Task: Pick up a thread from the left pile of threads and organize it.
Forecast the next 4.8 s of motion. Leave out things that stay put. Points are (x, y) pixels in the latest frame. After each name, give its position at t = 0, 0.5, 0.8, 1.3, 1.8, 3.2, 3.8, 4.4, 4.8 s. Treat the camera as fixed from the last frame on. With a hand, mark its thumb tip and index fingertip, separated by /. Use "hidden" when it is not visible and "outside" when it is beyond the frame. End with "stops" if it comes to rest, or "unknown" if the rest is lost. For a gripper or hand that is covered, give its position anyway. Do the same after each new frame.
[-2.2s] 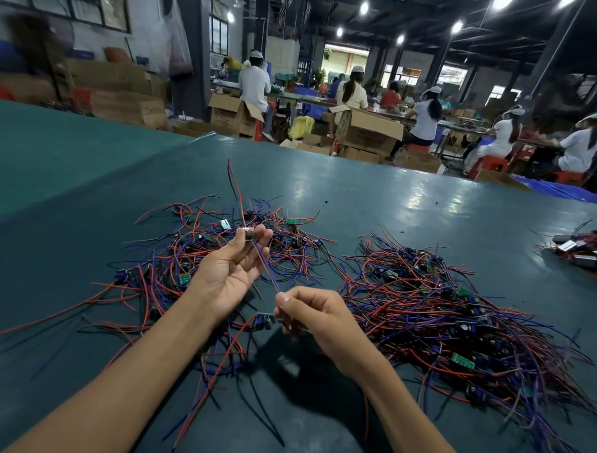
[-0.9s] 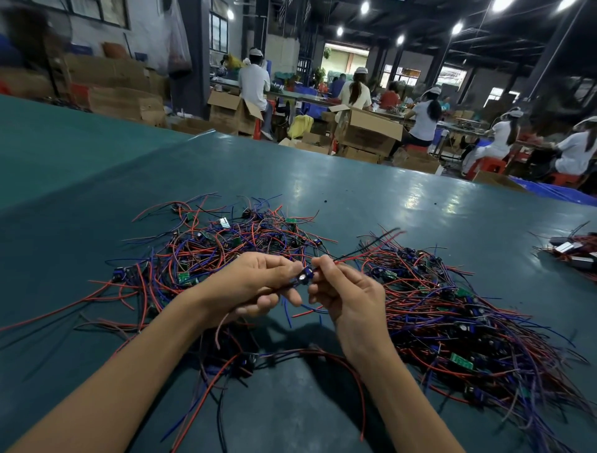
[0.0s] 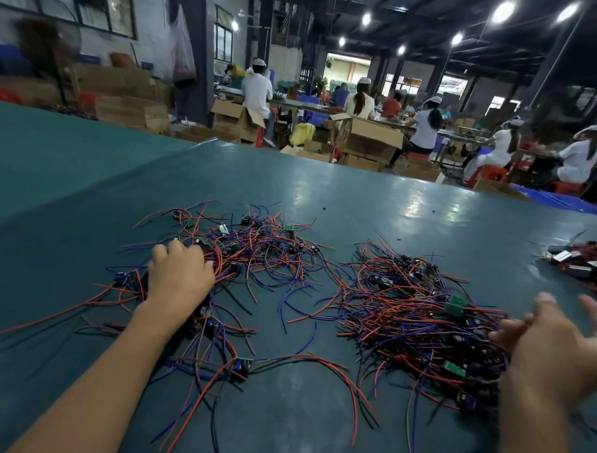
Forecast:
small green circuit board with red and blue wires: hidden hidden hidden (225, 261) (267, 235) (299, 280) (299, 339) (291, 267) (285, 263)
left hand: (208, 261)/(193, 259) (214, 253)/(207, 257) (246, 273)/(243, 259) (233, 262)/(230, 259) (260, 240)/(262, 229) (300, 288)/(294, 281) (296, 352)/(295, 332) (291, 268)/(284, 273) (288, 258)/(282, 268)
right hand: (548, 297)/(582, 289) (296, 282)/(291, 275) (285, 307)/(280, 301) (288, 308)/(281, 300) (296, 296)/(290, 286) (315, 274)/(306, 263) (332, 266)/(323, 273) (298, 273)/(278, 289) (280, 291)/(268, 304)

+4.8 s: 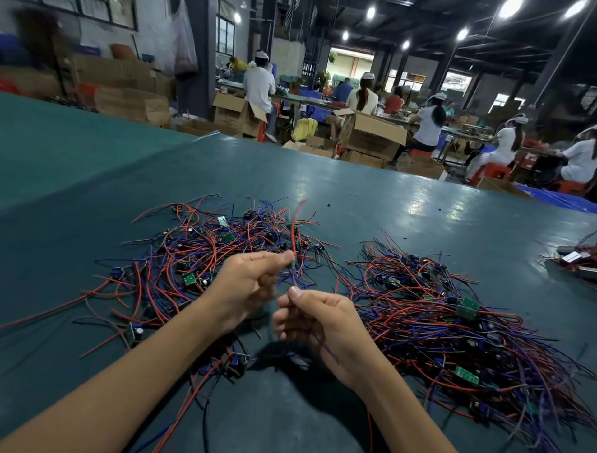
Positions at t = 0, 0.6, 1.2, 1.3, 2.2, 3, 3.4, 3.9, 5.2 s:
small green circuit board with red and blue wires: (292, 262) (257, 235) (287, 259) (288, 265) (404, 282) hidden hidden hidden hidden
small green circuit board with red and blue wires: hidden hidden hidden hidden hidden hidden (221, 240) (321, 297) (295, 257)
left hand: (296, 257)/(289, 267) (255, 236)/(272, 239) (293, 250)/(281, 260) (294, 254)/(281, 267) (307, 289)/(308, 291) (228, 261)/(224, 243) (220, 241)/(219, 235) (321, 301)/(335, 276) (290, 255)/(300, 261)
right hand: (287, 292)/(274, 305) (301, 275)/(271, 297) (310, 274)/(283, 291) (311, 275)/(284, 291) (432, 281)/(419, 280) (333, 254)/(332, 242) (287, 294)/(283, 285) (306, 286)/(299, 275) (317, 265)/(306, 279)

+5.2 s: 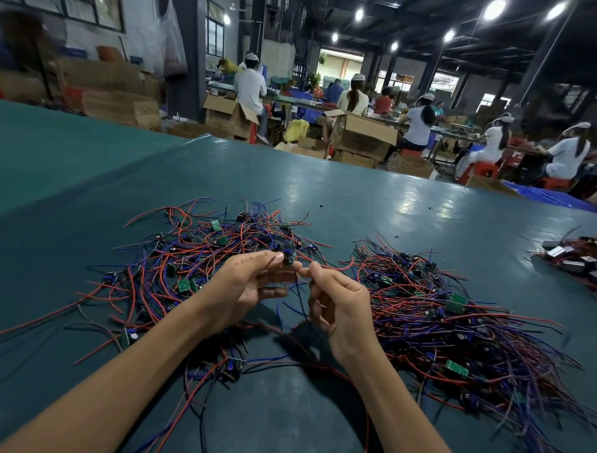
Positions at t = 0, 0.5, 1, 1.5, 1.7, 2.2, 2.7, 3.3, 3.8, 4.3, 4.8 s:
small green circuit board with red and blue wires: (288, 258) (298, 276) (296, 283) (287, 319) (282, 320) (282, 322) (285, 260) (236, 231) (252, 228) (275, 239) (293, 265)
left hand: (283, 256)/(293, 262) (298, 274)/(307, 278) (297, 281)/(300, 295) (289, 319)/(271, 325) (284, 320)/(269, 330) (283, 322)/(262, 329) (284, 260)/(280, 277) (237, 228)/(236, 242) (250, 229)/(244, 248) (274, 250)/(274, 244) (284, 270)/(287, 251)
right hand: (310, 265)/(300, 280) (309, 266)/(297, 262) (314, 269)/(304, 268) (337, 261)/(330, 262) (334, 262)/(321, 259) (334, 262)/(323, 259) (282, 270)/(255, 290) (265, 300)/(258, 324) (270, 287)/(257, 297) (302, 274)/(287, 275) (288, 281)/(289, 253)

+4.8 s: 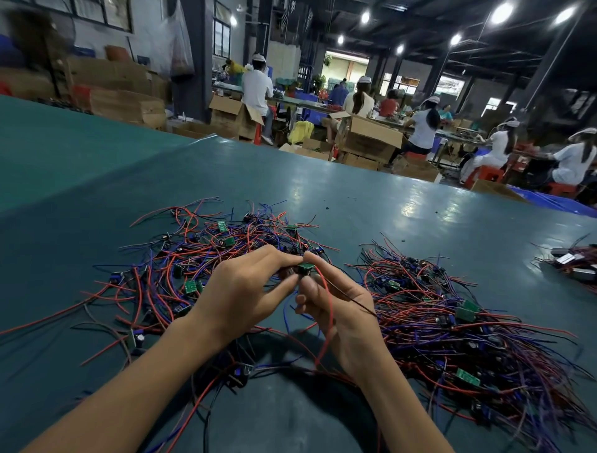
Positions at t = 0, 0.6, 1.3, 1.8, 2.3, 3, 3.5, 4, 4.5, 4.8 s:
small green circuit board with red and blue wires: (303, 269) (483, 310) hidden hidden hidden hidden hidden hidden hidden hidden
small green circuit board with red and blue wires: hidden hidden hidden hidden (296, 271) (305, 280) (295, 295) (274, 322) (303, 277) (269, 239)
left hand: (293, 273)/(296, 255) (238, 243)/(236, 239) (246, 251)/(235, 262) (332, 312)/(321, 313) (292, 257)/(298, 271) (304, 276)/(314, 265) (304, 279)/(308, 282) (254, 235)/(260, 243) (303, 281)/(307, 282) (266, 237)/(274, 243)
right hand: (298, 286)/(299, 257) (496, 290)/(492, 313) (367, 246)/(382, 291) (305, 284)/(291, 284) (314, 286)/(302, 273) (305, 278)/(285, 289) (293, 290)/(267, 315) (270, 316)/(255, 346) (303, 281)/(278, 302) (290, 292)/(278, 321)

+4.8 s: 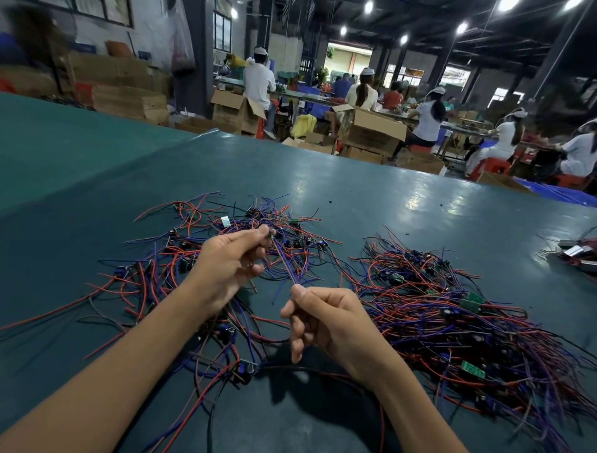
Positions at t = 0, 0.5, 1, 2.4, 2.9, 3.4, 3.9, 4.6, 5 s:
small green circuit board with red and blue wires: (271, 233) (285, 242) (310, 267) (387, 275) hidden hidden hidden hidden hidden
small green circuit board with red and blue wires: hidden hidden hidden hidden hidden hidden (229, 216) (304, 279) (307, 297)
left hand: (268, 231)/(276, 237) (282, 238)/(300, 252) (307, 279)/(310, 254) (317, 281)/(322, 271) unknown
right hand: (293, 286)/(280, 314) (317, 264)/(288, 294) (322, 265)/(310, 258) (514, 242)/(499, 237) unknown

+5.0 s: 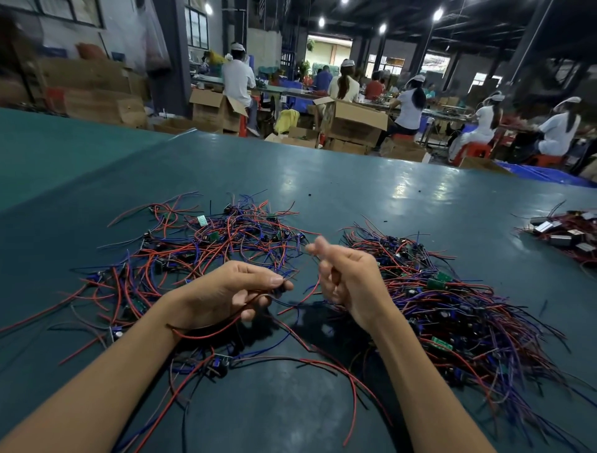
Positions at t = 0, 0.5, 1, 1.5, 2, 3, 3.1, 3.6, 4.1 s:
small green circuit board with red and blue wires: (279, 287) (290, 292) (297, 300) (271, 247) (244, 229) (270, 268) (269, 267) (277, 253) (386, 255)
left hand: (283, 287)/(291, 293) (290, 298)/(292, 300) (298, 300)/(307, 295) (266, 242)/(279, 239) (243, 224)/(250, 224) (274, 248)/(286, 259) (272, 247)/(284, 254) (243, 229)/(246, 225) (315, 267)/(307, 266)
right hand: (315, 241)/(304, 254) (286, 276)/(285, 279) (325, 237)/(317, 233) (268, 272)/(259, 290) (261, 274)/(246, 290) (268, 287)/(254, 300) (268, 283)/(249, 296) (280, 262)/(272, 266) (418, 256)/(418, 258)

